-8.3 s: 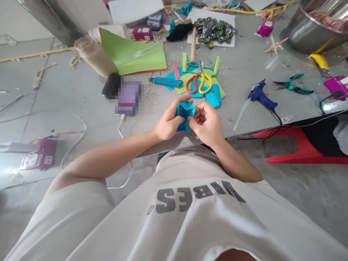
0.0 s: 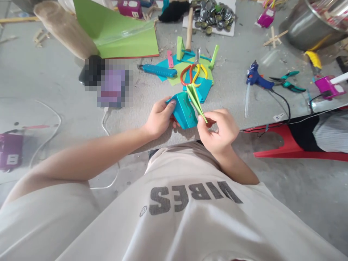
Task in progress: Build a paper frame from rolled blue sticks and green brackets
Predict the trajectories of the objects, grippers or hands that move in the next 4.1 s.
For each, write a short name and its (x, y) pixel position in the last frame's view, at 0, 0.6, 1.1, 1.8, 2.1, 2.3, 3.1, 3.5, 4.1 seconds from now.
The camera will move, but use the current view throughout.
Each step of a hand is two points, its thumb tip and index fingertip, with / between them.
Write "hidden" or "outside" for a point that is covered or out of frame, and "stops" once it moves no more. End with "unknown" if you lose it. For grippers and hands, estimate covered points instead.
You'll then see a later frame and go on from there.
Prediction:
blue folded paper piece: (183, 110) (181, 109) (182, 111) (182, 115) (181, 117) (181, 118) (178, 121) (182, 119) (184, 118)
green folded paper piece: (196, 102) (193, 102) (197, 102) (197, 100) (198, 98) (199, 100) (201, 110) (206, 109) (203, 112)
left hand: (184, 96)/(176, 109) (178, 100)/(181, 99) (178, 103)/(182, 96) (179, 108)/(183, 101) (178, 108)/(181, 105) (177, 111)/(180, 106) (170, 118)/(170, 104) (174, 118)/(176, 119) (181, 114)/(183, 119)
right hand: (202, 116)/(201, 119) (199, 115)/(199, 119) (199, 119)/(201, 105) (198, 113)/(203, 106) (201, 106)/(203, 98) (207, 104)/(208, 103) (205, 117)/(206, 120) (208, 116)/(207, 121) (202, 122)/(204, 127)

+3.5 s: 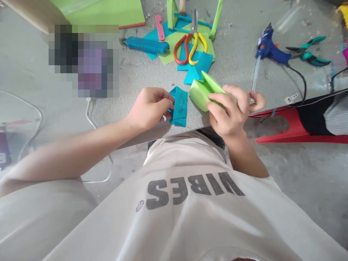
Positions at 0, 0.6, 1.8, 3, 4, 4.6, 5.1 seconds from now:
blue folded paper piece: (178, 106) (181, 105) (180, 106) (180, 83) (188, 114) (196, 112) (195, 107)
green folded paper piece: (206, 92) (202, 95) (194, 100) (192, 97) (188, 133) (197, 130) (196, 129)
left hand: (169, 106)/(171, 107) (177, 100)/(179, 106) (184, 105)/(185, 96) (181, 101)/(183, 100) (191, 123)/(175, 119) (181, 126)/(184, 122) (182, 127)/(183, 120)
right hand: (208, 101)/(207, 107) (202, 108)/(204, 114) (188, 118)/(194, 120) (183, 106)/(195, 106) (194, 123)/(193, 114) (195, 133)/(192, 114) unknown

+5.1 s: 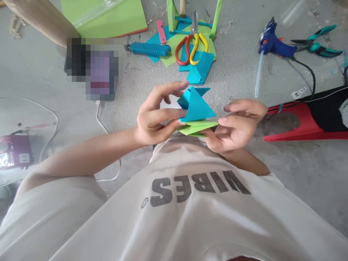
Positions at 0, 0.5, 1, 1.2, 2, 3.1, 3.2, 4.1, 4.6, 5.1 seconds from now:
blue folded paper piece: (196, 106) (186, 106) (176, 92) (178, 90) (184, 95) (187, 100) (187, 100) (184, 91) (179, 86) (175, 88)
green folded paper piece: (198, 128) (197, 125) (194, 114) (194, 109) (191, 114) (186, 120) (186, 120) (169, 93) (163, 88) (164, 85)
blue folded paper piece: (201, 67) (201, 67) (201, 67) (201, 67) (201, 67) (201, 67) (201, 67) (200, 70) (196, 72) (191, 72)
left hand: (184, 126)/(185, 119) (190, 130)/(190, 111) (180, 111)/(173, 101) (181, 109)/(174, 100) (180, 114)/(175, 106) (185, 115)/(180, 116) (183, 112)/(180, 116) (173, 83)/(171, 85) (150, 53)/(167, 73) (157, 61)/(158, 78)

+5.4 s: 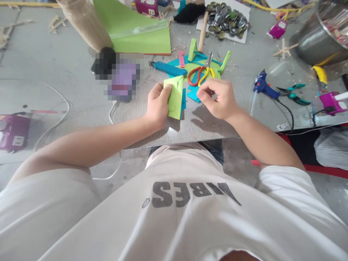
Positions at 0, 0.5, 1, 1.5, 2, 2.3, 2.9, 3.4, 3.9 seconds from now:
blue folded paper piece: (184, 99) (181, 92) (178, 83) (179, 83) (176, 81) (174, 81) (178, 76) (181, 73) (175, 90)
green folded paper piece: (174, 96) (177, 94) (179, 100) (179, 101) (182, 96) (182, 96) (184, 95) (187, 89) (186, 99)
left hand: (173, 77)/(170, 89) (175, 83)/(172, 82) (179, 92)/(172, 92) (178, 97)/(175, 89) (177, 87)/(175, 96) (179, 87)/(171, 97) (184, 90)/(171, 98) (188, 92)/(174, 80) (190, 105)/(182, 98)
right hand: (192, 97)/(196, 99) (187, 81)/(187, 89) (188, 96)/(186, 94) (188, 92)/(189, 95) (193, 83)/(193, 88) (189, 83)/(192, 85) (193, 80)/(191, 78) (185, 81)/(194, 77) (187, 85)/(189, 86)

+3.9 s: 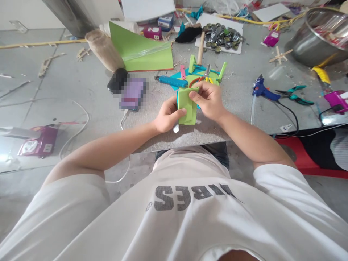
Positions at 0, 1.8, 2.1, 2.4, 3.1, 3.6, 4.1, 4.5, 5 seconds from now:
green folded paper piece: (188, 106) (179, 107) (176, 103) (175, 102) (176, 103) stops
blue hot glue gun: (263, 89) hidden (216, 95) (204, 98) (202, 102) (204, 98) (204, 97) (206, 92) (206, 99)
left hand: (191, 111)/(184, 106) (172, 79)/(190, 97) (168, 79)/(185, 93) (167, 82)/(184, 92) (166, 85)/(187, 87) (166, 88)/(190, 92) (169, 85)/(191, 92) stops

